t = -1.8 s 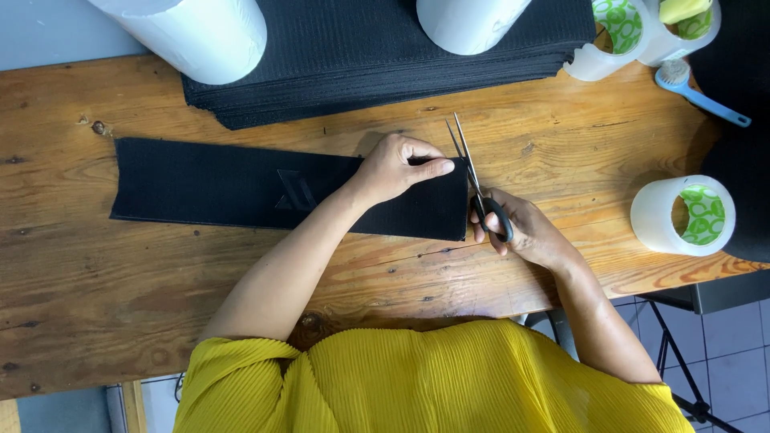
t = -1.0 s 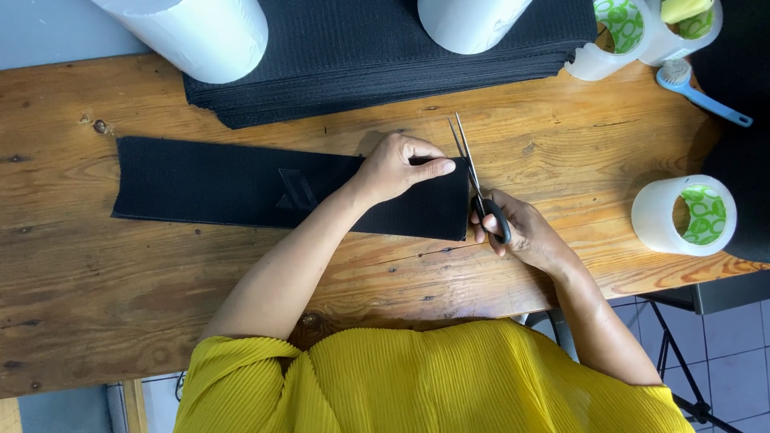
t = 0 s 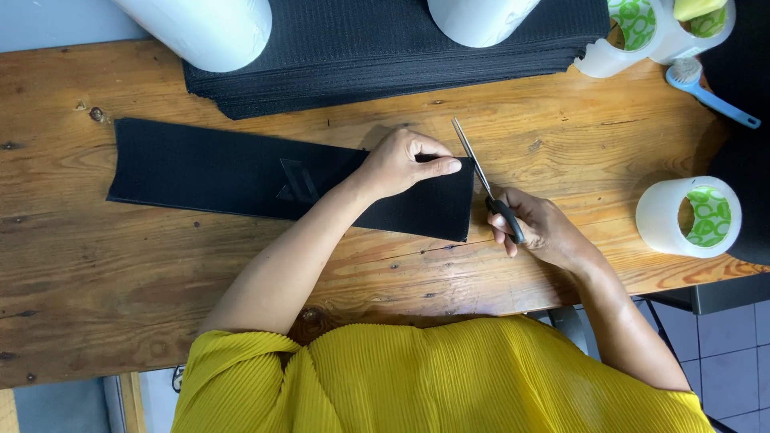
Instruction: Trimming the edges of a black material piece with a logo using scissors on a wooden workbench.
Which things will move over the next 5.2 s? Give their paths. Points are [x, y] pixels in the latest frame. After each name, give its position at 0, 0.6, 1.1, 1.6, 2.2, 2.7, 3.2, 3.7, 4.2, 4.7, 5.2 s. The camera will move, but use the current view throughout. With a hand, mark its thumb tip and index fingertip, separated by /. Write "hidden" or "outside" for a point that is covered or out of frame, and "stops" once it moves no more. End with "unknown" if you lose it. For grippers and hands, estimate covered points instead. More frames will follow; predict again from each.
black-handled scissors: [482, 179] [490, 187] [494, 191] [487, 196] [480, 187] stops
right hand: [488, 219]/[496, 228] [502, 225]/[514, 228] [507, 228]/[529, 230] [494, 234]/[498, 237] [488, 227]/[490, 233] [486, 220]/[478, 232] [479, 221]/[478, 227] [480, 219]/[478, 225] [478, 222]/[481, 227] [478, 221]/[486, 227] [480, 223]/[488, 227]

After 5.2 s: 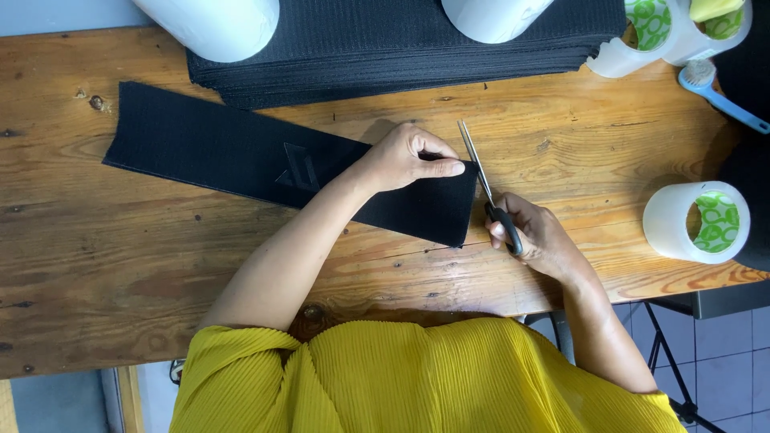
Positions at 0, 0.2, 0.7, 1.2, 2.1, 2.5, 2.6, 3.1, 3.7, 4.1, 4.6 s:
black-handled scissors: [485, 184] [485, 183] [485, 185] [490, 190] [527, 170] [497, 178] [491, 183] [483, 178] stops
right hand: [486, 224]/[493, 228] [485, 224]/[493, 228] [486, 223]/[495, 229] [496, 229]/[507, 233] [541, 209]/[544, 215] [499, 219]/[505, 221] [491, 219]/[494, 224] [483, 216]/[489, 224] [480, 213]/[487, 219] stops

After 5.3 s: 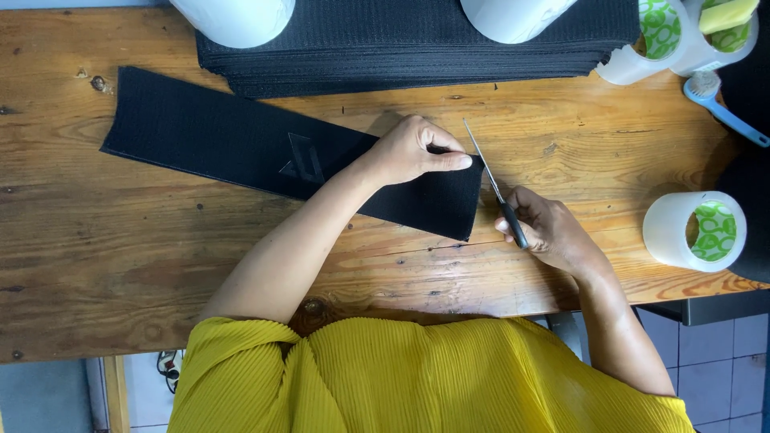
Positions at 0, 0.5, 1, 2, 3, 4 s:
black-handled scissors: [494, 184] [497, 188] [499, 190] [501, 194] [529, 134] [533, 133]
left hand: [468, 164]/[473, 161] [469, 166]/[475, 163] [470, 168]/[475, 166] [470, 174]/[467, 175] [470, 162]/[472, 151] [467, 152]/[474, 143]
right hand: [495, 223]/[507, 223] [501, 222]/[515, 226] [507, 223]/[524, 229] [515, 231]/[533, 240] [563, 166]/[574, 136] [474, 157]/[482, 145]

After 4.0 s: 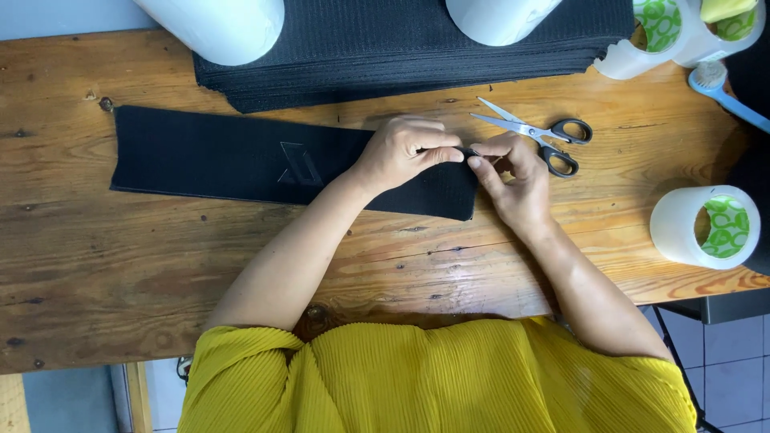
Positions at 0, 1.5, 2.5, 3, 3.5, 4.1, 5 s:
black fabric strip with logo: [297, 164] [281, 165] [285, 185] [293, 191] [357, 235] [347, 247] [342, 254]
left hand: [462, 155]/[469, 145] [447, 134]/[450, 136] [432, 103]/[431, 104] [434, 101]/[432, 94] [405, 95]/[410, 105] [384, 110]/[390, 111] [400, 122]/[373, 152]
right hand: [471, 159]/[479, 147] [446, 191]/[445, 195] [445, 176]/[460, 183] [456, 167]/[470, 177] [469, 151]/[481, 152] [443, 151]/[450, 152] [536, 158]/[548, 137]

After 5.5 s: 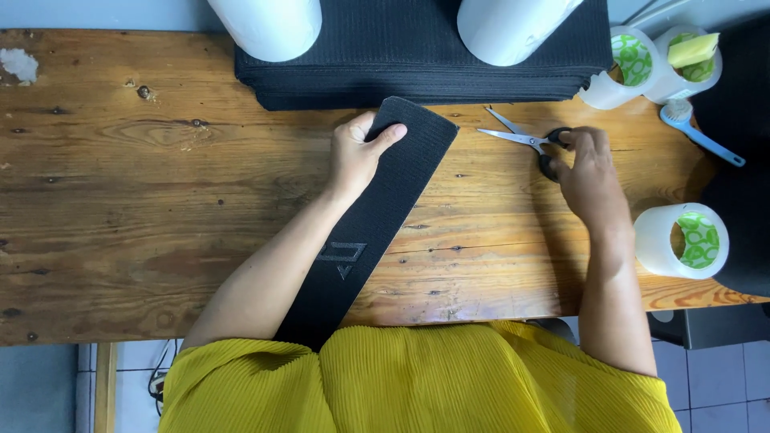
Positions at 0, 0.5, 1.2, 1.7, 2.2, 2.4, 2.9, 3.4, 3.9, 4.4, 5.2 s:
black-handled scissors: [532, 141] [529, 135] [458, 148] [460, 150] [457, 149] [456, 148] [456, 147] [455, 148] [456, 148] [459, 150] [462, 160]
right hand: [554, 166]/[565, 138] [525, 174]/[525, 160] [450, 181]/[457, 183] [454, 185]/[471, 181] [449, 187]/[467, 180] [449, 185]/[467, 180] [449, 182]/[466, 178] [448, 184]/[465, 181] [448, 184]/[466, 183] [452, 186]/[472, 184] [451, 199]/[471, 190]

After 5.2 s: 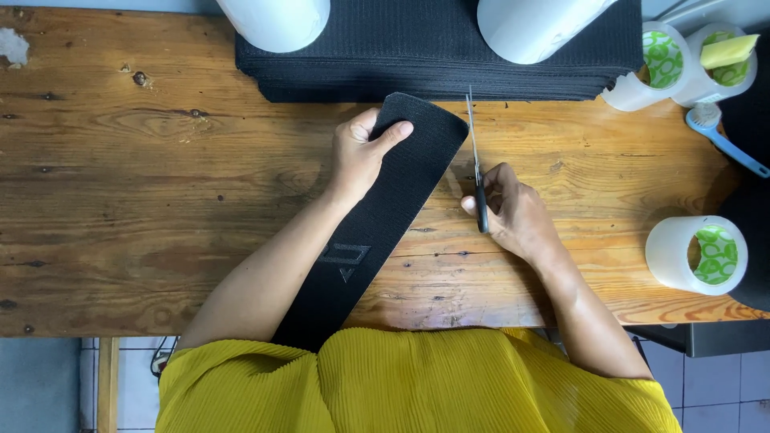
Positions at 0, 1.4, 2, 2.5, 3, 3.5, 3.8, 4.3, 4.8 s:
black-handled scissors: [476, 162] [471, 159] [472, 156] [473, 154] [471, 152] stops

